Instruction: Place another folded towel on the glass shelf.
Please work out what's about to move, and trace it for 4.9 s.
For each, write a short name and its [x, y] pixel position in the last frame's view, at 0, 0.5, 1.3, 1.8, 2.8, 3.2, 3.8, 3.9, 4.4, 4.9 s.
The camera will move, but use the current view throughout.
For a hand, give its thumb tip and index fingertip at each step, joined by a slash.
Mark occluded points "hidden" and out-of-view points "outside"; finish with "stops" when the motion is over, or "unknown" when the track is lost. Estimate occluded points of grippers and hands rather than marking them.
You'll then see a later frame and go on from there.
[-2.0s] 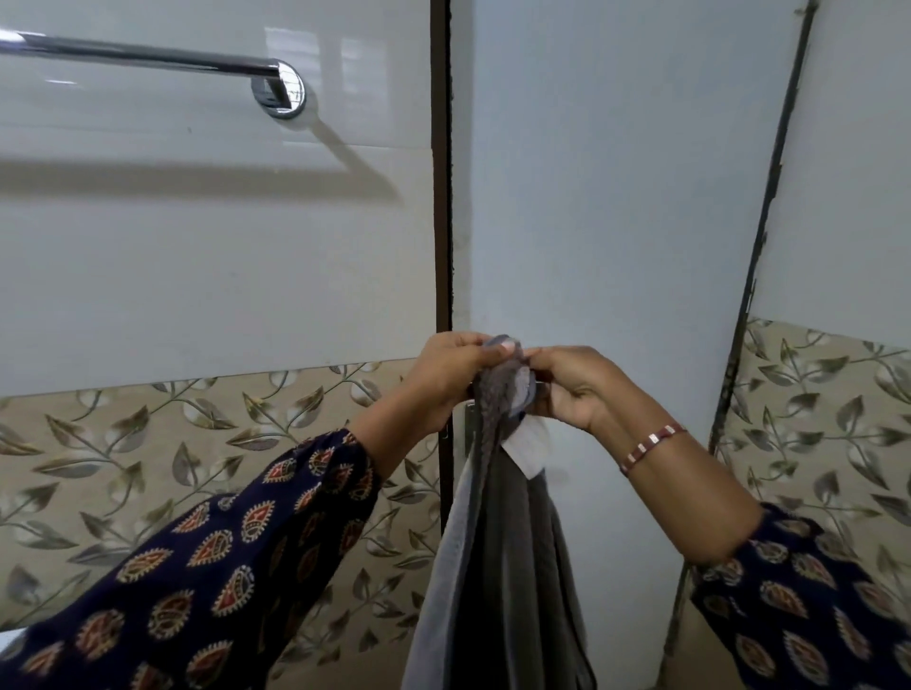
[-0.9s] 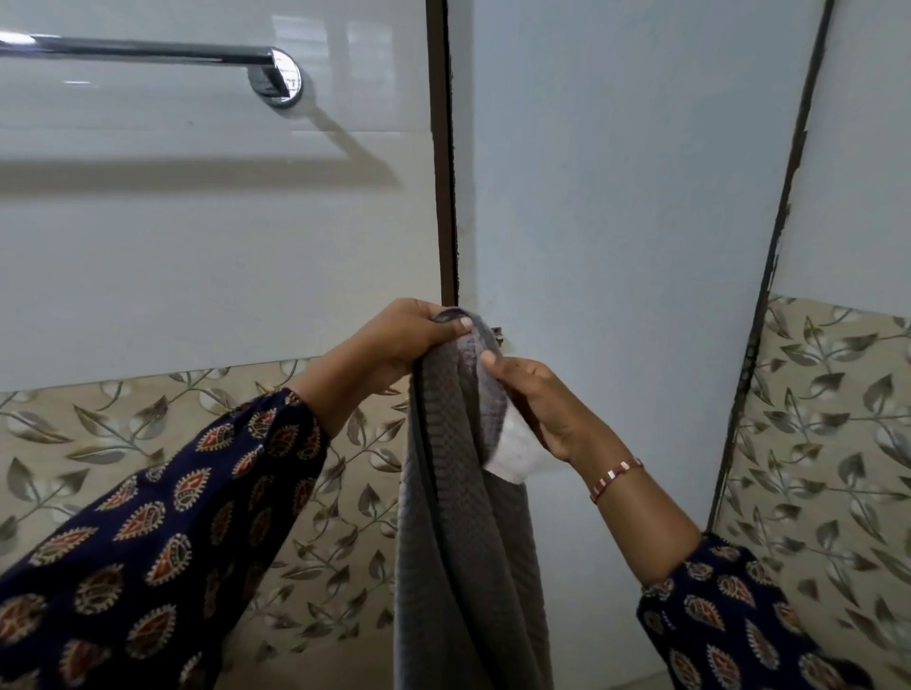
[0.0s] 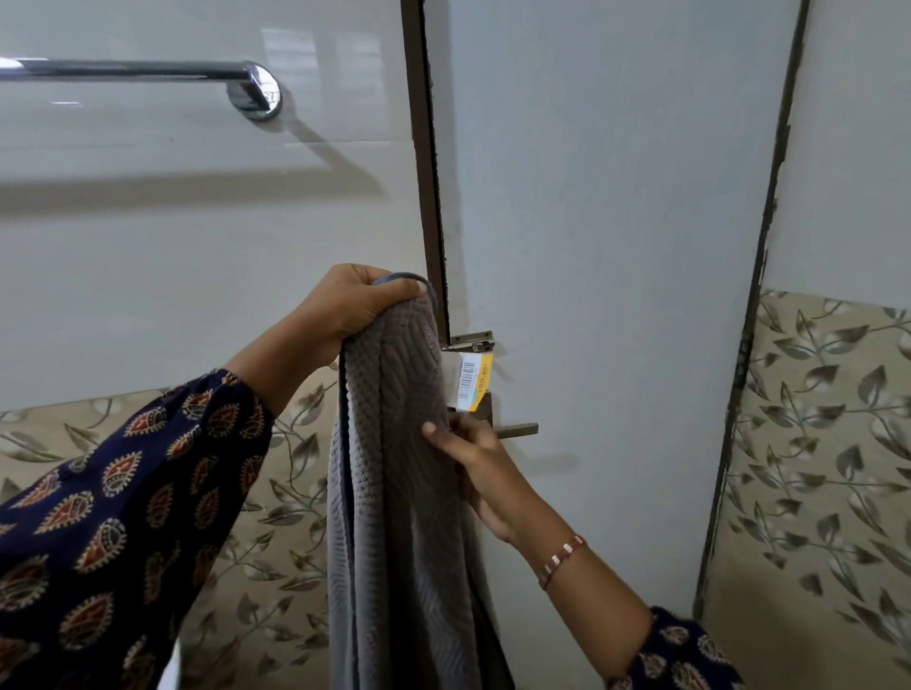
grey textured towel: [406, 505] [411, 504] [417, 528] [426, 583] [453, 576] [436, 578] [487, 598] [490, 582] [477, 563] [509, 571]
left hand: [421, 285]/[414, 304] [401, 277]/[399, 296] [331, 274]/[342, 292] [357, 339]/[371, 350] [395, 415]/[403, 413] [344, 368]/[315, 412] [317, 431]/[323, 444] [350, 424]/[350, 434] [484, 404]/[477, 393] [482, 418]/[496, 414]
right hand: [414, 433]/[412, 428] [455, 468]/[439, 478] [479, 486]/[477, 490] [475, 481]/[490, 501] [589, 521]/[603, 514] [593, 455]/[614, 467] [625, 424]/[645, 427] [608, 422]/[626, 424] [478, 402]/[477, 395] [489, 416]/[484, 398]

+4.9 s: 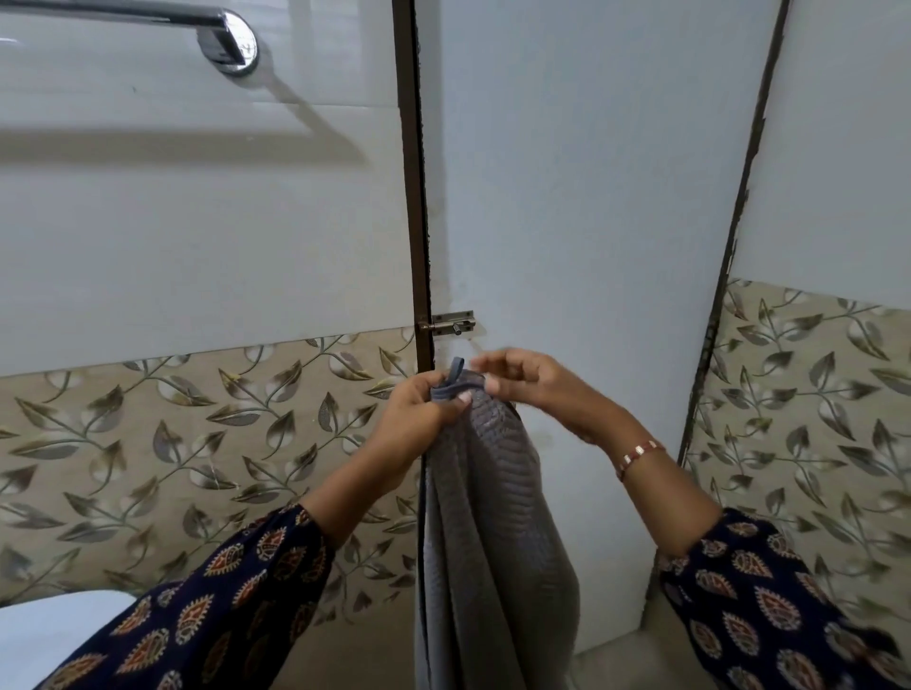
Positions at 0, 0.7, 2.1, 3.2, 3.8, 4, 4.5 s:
grey textured towel: [491, 541] [476, 533] [506, 491] [479, 425] [521, 406] [514, 408] [501, 409]
left hand: [466, 395]/[481, 390] [370, 381]/[379, 368] [528, 322]/[503, 307] [477, 467]/[443, 428] [497, 477]/[478, 449] [486, 486]/[461, 460] [463, 524]/[458, 488]
right hand: [474, 392]/[468, 374] [592, 467]/[605, 456] [494, 271]/[502, 266] [434, 231]/[500, 209] [486, 183]/[585, 163] [498, 174]/[587, 166] [476, 143]/[547, 135]

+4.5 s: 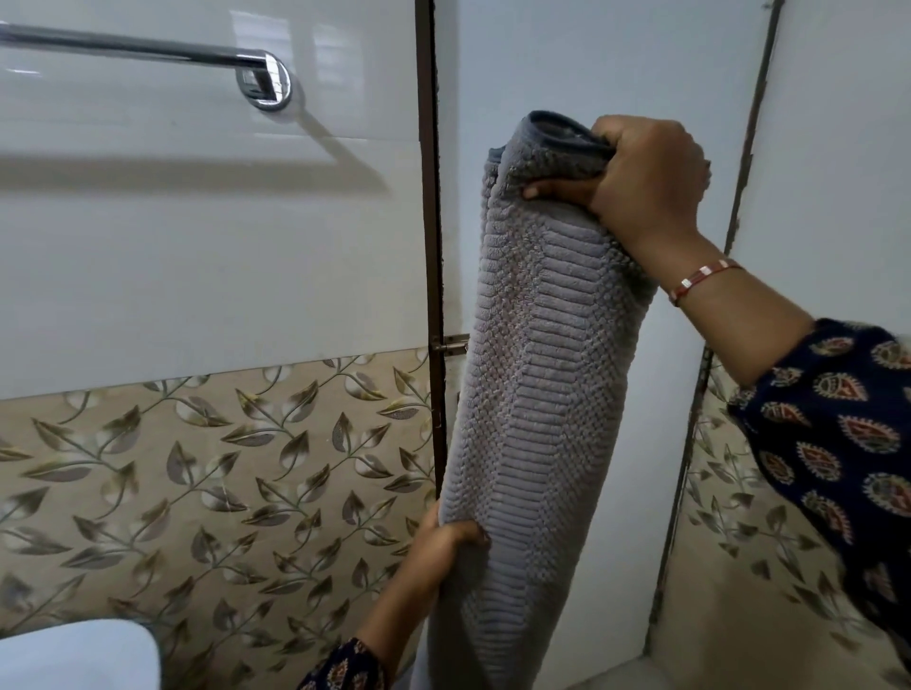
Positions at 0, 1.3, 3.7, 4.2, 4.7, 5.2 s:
grey textured towel: [534, 427] [474, 525] hidden hidden [202, 492] outside
left hand: [494, 541]/[482, 506] [442, 441]/[452, 445] unknown
right hand: [517, 181]/[579, 174] [504, 465]/[495, 463] unknown

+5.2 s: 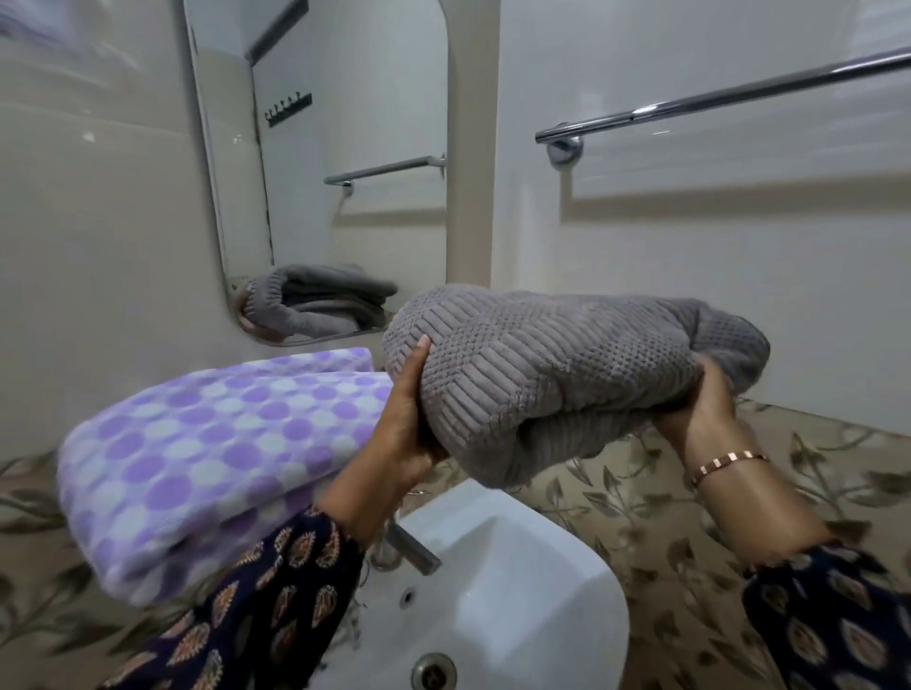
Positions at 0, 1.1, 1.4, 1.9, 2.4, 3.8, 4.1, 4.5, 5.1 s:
grey textured towel: [562, 373] [472, 357] [477, 366] [475, 375] [493, 369] [481, 376] [478, 382] stops
left hand: [430, 336]/[472, 355] [477, 343]/[444, 318] [460, 380]/[424, 335] [464, 388]/[422, 338] [481, 372]/[433, 342] [465, 372]/[450, 342] [465, 374]/[444, 355] [458, 377]/[444, 356] [469, 378]/[449, 353]
right hand: [670, 343]/[664, 349] [513, 339]/[527, 356] [499, 318]/[520, 292] [463, 341]/[476, 325] [480, 373]/[457, 342] [491, 339]/[484, 337] [469, 345]/[466, 342] [478, 339]/[482, 346] [508, 309]/[499, 307]

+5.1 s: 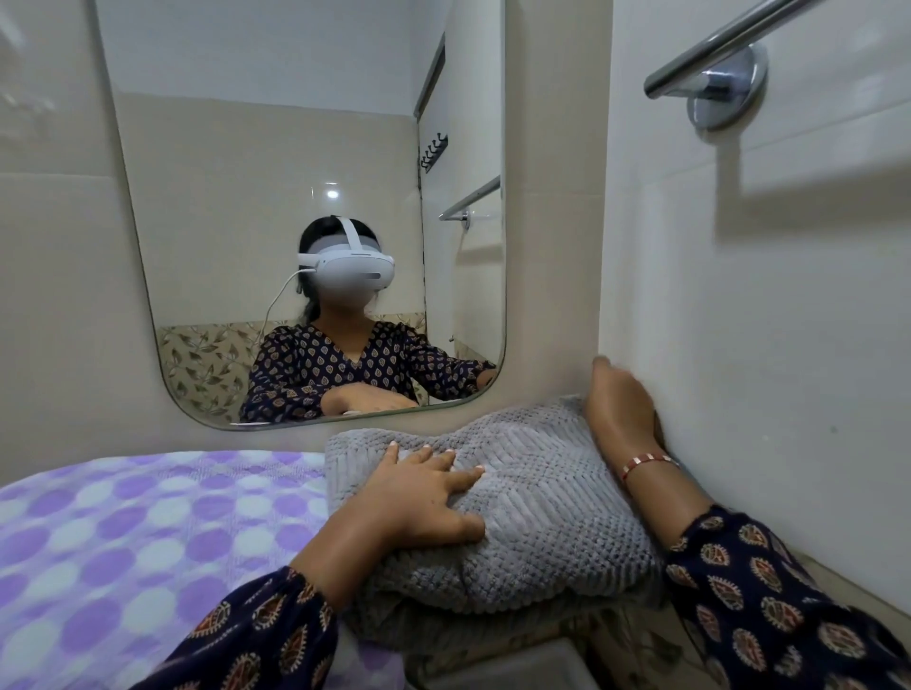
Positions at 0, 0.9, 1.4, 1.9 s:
left hand: [483, 525]/[487, 460] [482, 520]/[489, 461] [460, 478]/[471, 453] [240, 502]/[253, 473]
right hand: [617, 390]/[607, 384] [533, 472]/[551, 443] [575, 470]/[594, 469] [561, 500]/[584, 509]

